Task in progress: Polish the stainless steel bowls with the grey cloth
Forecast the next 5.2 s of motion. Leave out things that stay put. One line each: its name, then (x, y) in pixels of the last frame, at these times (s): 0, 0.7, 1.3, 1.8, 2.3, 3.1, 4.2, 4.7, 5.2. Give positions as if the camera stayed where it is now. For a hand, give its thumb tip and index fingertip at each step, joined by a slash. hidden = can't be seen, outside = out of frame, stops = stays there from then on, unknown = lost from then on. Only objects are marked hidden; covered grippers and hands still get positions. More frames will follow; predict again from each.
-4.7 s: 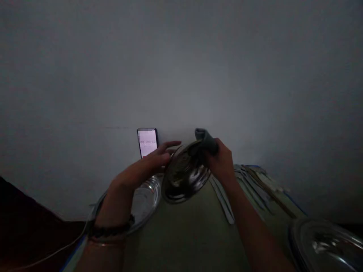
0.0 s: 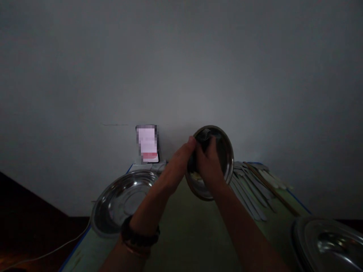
stainless steel bowl: (210, 162) (196, 150) (206, 165) (203, 167) (194, 178) (182, 174) (184, 160) (183, 141) (189, 177)
grey cloth: (205, 144) (216, 152) (206, 145) (204, 138) (205, 139) (199, 144) (210, 136) (213, 133) (202, 142)
left hand: (192, 139)/(205, 140) (177, 133)/(190, 136) (187, 137)/(199, 141) (183, 136)/(196, 143) (190, 150)/(195, 159) (175, 161)/(179, 155) (169, 146)/(179, 146) (160, 125)/(172, 128) (178, 152)/(187, 160)
right hand: (197, 140)/(201, 135) (204, 152)/(201, 147) (193, 146)/(194, 138) (187, 151)/(187, 137) (202, 142)/(202, 128) (203, 150)/(196, 143) (207, 140)/(206, 138) (206, 135)/(204, 139) (203, 149)/(201, 146)

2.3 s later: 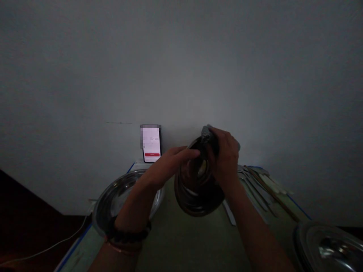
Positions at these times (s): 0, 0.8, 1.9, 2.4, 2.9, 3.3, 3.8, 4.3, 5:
stainless steel bowl: (200, 178) (189, 174) (190, 160) (189, 142) (194, 177) (192, 136) (189, 153) (190, 135) (194, 163)
grey cloth: (211, 141) (205, 146) (216, 138) (218, 135) (207, 143) (225, 132) (217, 139) (212, 146) (219, 137)
left hand: (197, 150)/(202, 159) (184, 161)/(186, 155) (178, 145)/(186, 146) (170, 125)/(180, 128) (186, 151)/(193, 160) (169, 129)/(183, 132) (172, 131)/(174, 118) (175, 128)/(177, 122) (180, 141)/(188, 150)
right hand: (207, 143)/(208, 130) (208, 151)/(201, 144) (212, 141)/(211, 139) (212, 137)/(209, 140) (208, 150)/(206, 147) (218, 134)/(214, 138) (211, 141)/(211, 141) (207, 145)/(201, 148) (215, 141)/(215, 144)

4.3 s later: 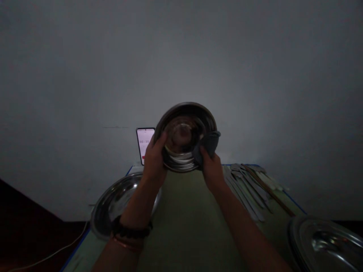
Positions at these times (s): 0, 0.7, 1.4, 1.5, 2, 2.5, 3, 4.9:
stainless steel bowl: (185, 137) (188, 164) (201, 157) (200, 167) (181, 141) (188, 168) (184, 147) (195, 153)
grey cloth: (207, 147) (213, 138) (222, 142) (214, 141) (208, 139) (206, 143) (209, 139) (182, 159)
left hand: (169, 131)/(171, 125) (173, 144)/(183, 152) (184, 147)/(184, 135) (187, 150)/(187, 141) (164, 133)/(169, 132) unknown
right hand: (202, 146)/(197, 149) (209, 142)/(209, 145) (217, 144)/(218, 143) (214, 146)/(215, 144) (207, 141)/(204, 145) (205, 148)/(206, 150) (210, 144)/(211, 134) (178, 165)/(174, 172)

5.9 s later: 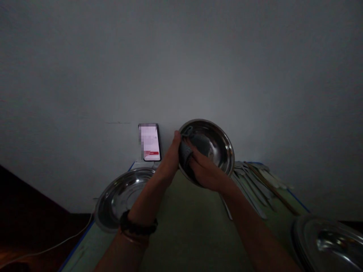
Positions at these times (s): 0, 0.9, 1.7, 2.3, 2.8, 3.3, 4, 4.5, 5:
stainless steel bowl: (206, 153) (203, 153) (194, 155) (183, 155) (189, 157) (198, 161) (199, 158) (206, 167) (183, 144)
grey cloth: (187, 153) (194, 164) (185, 167) (181, 170) (204, 153) (187, 159) (198, 149) (190, 154) (179, 162)
right hand: (185, 155)/(179, 138) (200, 171)/(194, 172) (193, 173)/(185, 171) (187, 178)/(175, 173) (190, 163)/(190, 155) (182, 164)/(170, 164) (192, 152)/(188, 139) (187, 146)/(189, 139) (180, 178)/(169, 161)

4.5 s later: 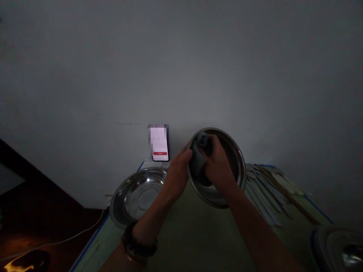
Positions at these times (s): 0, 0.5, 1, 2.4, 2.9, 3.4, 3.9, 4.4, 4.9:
stainless steel bowl: (217, 168) (194, 144) (202, 150) (199, 173) (203, 180) (198, 182) (197, 189) (201, 167) (201, 190)
grey cloth: (200, 154) (190, 163) (241, 158) (220, 159) (216, 161) (209, 162) (212, 166) (237, 156) (233, 167)
left hand: (188, 149)/(197, 151) (173, 135)/(179, 133) unknown
right hand: (198, 147)/(199, 139) (191, 178)/(180, 161) (229, 150)/(222, 155) (208, 145)/(210, 146) (212, 153)/(202, 152) (202, 155)/(198, 159) (205, 160)/(199, 162) (227, 137)/(218, 139) (219, 152)/(212, 156)

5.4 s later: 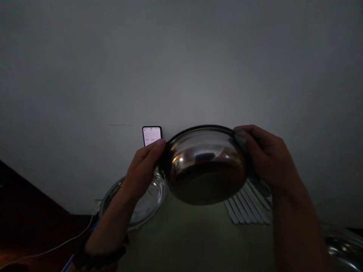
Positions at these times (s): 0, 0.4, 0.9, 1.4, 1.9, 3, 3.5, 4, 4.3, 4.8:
stainless steel bowl: (205, 165) (194, 183) (204, 182) (194, 190) (193, 197) (201, 189) (198, 192) (199, 197) (207, 183) (208, 190)
grey cloth: (246, 155) (232, 164) (228, 161) (226, 168) (211, 169) (236, 174) (225, 169) (213, 171) (227, 161) (227, 161)
left hand: (168, 141)/(169, 159) (172, 143)/(168, 163) (180, 147)/(180, 165) (180, 149)/(174, 167) (191, 157)/(184, 175) (186, 149)/(180, 171) (190, 153)/(182, 173) (195, 158)/(186, 179) (182, 152)/(182, 168) (186, 151)/(182, 171)
right hand: (233, 135)/(223, 139) (219, 147)/(212, 157) (217, 149)/(212, 158) (214, 153)/(209, 161) (201, 159)/(197, 165) (211, 150)/(210, 160) (210, 148)/(206, 166) (201, 160)/(200, 171) (217, 150)/(215, 161) (218, 152)/(218, 164)

